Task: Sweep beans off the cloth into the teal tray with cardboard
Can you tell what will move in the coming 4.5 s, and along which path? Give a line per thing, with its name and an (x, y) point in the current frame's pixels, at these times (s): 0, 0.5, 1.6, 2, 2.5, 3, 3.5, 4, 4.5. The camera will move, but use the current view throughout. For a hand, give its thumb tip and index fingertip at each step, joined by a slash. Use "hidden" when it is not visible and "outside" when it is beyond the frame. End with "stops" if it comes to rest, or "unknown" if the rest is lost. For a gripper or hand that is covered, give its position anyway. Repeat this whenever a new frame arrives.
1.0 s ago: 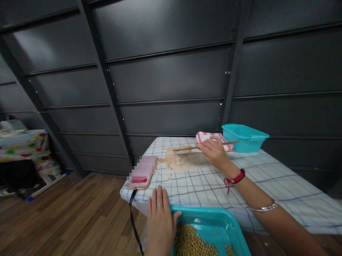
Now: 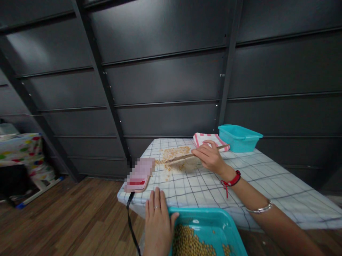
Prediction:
brown cardboard strip: (193, 155) (196, 156) (200, 160) (199, 160) (201, 161) (208, 167) (209, 170) (205, 173) (206, 174)
small cluster of yellow beans: (180, 167) (182, 168) (186, 173) (186, 173) (187, 175) (187, 179) (188, 180) (186, 182) (185, 184)
right hand: (200, 153)/(191, 154) (204, 153)/(194, 153) (206, 157)/(196, 157) (204, 156)/(195, 156) (204, 157)/(198, 158) (211, 165)/(202, 165) (211, 167)/(204, 168) (205, 172)/(198, 173) (205, 172)/(199, 171)

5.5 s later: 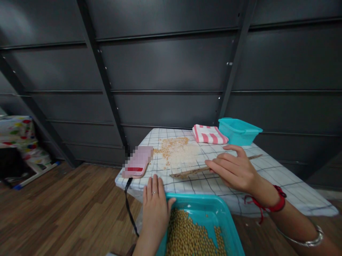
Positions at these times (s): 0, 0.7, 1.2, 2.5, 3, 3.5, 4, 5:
brown cardboard strip: (211, 169) (212, 175) (209, 173) (244, 175) (240, 182) (239, 191) (241, 188) (250, 188)
right hand: (212, 166)/(205, 165) (214, 175)/(209, 173) (209, 175)/(204, 173) (252, 174)/(240, 176) (249, 181)/(236, 183) (255, 194)/(237, 194) (252, 188)/(239, 186) (263, 190)/(247, 187)

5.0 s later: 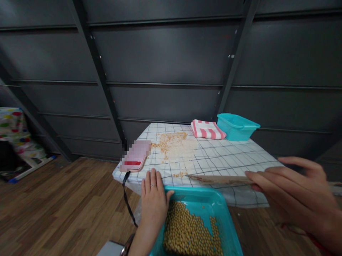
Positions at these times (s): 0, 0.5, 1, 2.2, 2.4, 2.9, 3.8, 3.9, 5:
brown cardboard strip: (249, 181) (259, 183) (248, 180) (235, 167) (231, 167) (224, 166) (216, 172) (215, 173) (225, 183)
right hand: (262, 183)/(246, 180) (269, 180)/(252, 179) (261, 180)/(245, 180) (235, 164)/(227, 164) (230, 163)/(220, 164) (225, 164)/(217, 163) (215, 170)/(207, 169) (216, 171)/(208, 171) (240, 184)/(223, 184)

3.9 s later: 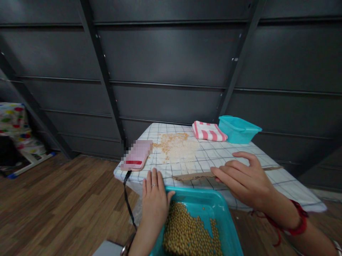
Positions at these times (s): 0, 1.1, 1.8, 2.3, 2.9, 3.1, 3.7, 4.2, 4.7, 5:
brown cardboard strip: (220, 174) (230, 184) (227, 170) (223, 180) (219, 173) (216, 177) (225, 170) (224, 170) (227, 175) (225, 173)
right hand: (220, 173)/(212, 172) (246, 186)/(228, 185) (229, 168)/(219, 168) (237, 187)/(220, 183) (223, 171)/(217, 171) (221, 180)/(213, 178) (225, 167)/(218, 167) (224, 169)/(218, 167) (230, 172)/(223, 173) (228, 170)/(220, 171)

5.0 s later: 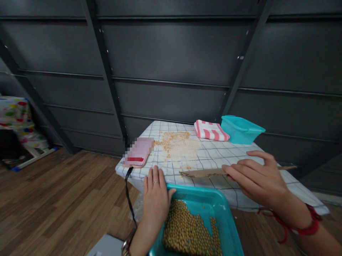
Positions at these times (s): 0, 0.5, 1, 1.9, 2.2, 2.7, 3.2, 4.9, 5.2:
brown cardboard strip: (229, 173) (228, 174) (231, 183) (232, 171) (233, 175) (233, 179) (234, 170) (229, 174) (233, 176)
right hand: (231, 170)/(224, 171) (232, 171)/(224, 172) (249, 181)/(234, 183) (232, 167)/(226, 167) (237, 172)/(228, 172) (244, 178)/(232, 180) (236, 168)/(230, 167) (232, 176)/(218, 175) (240, 181)/(223, 180)

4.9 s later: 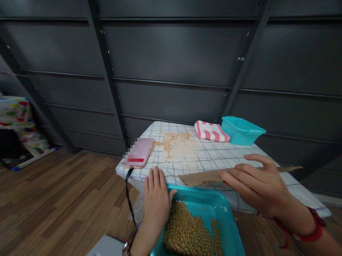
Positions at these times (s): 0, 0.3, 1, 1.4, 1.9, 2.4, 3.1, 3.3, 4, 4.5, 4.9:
brown cardboard strip: (231, 175) (235, 177) (243, 186) (230, 173) (221, 166) (220, 138) (215, 138) (216, 149) (215, 153) (205, 147) (210, 146)
right hand: (233, 177)/(220, 176) (242, 182)/(225, 180) (265, 190)/(243, 188) (233, 175)/(222, 174) (221, 170)/(213, 169) (220, 135)/(214, 135) (221, 135)/(212, 135) (221, 147)/(212, 148) (211, 152)/(203, 151) (201, 143)/(195, 144) (205, 142)/(199, 143)

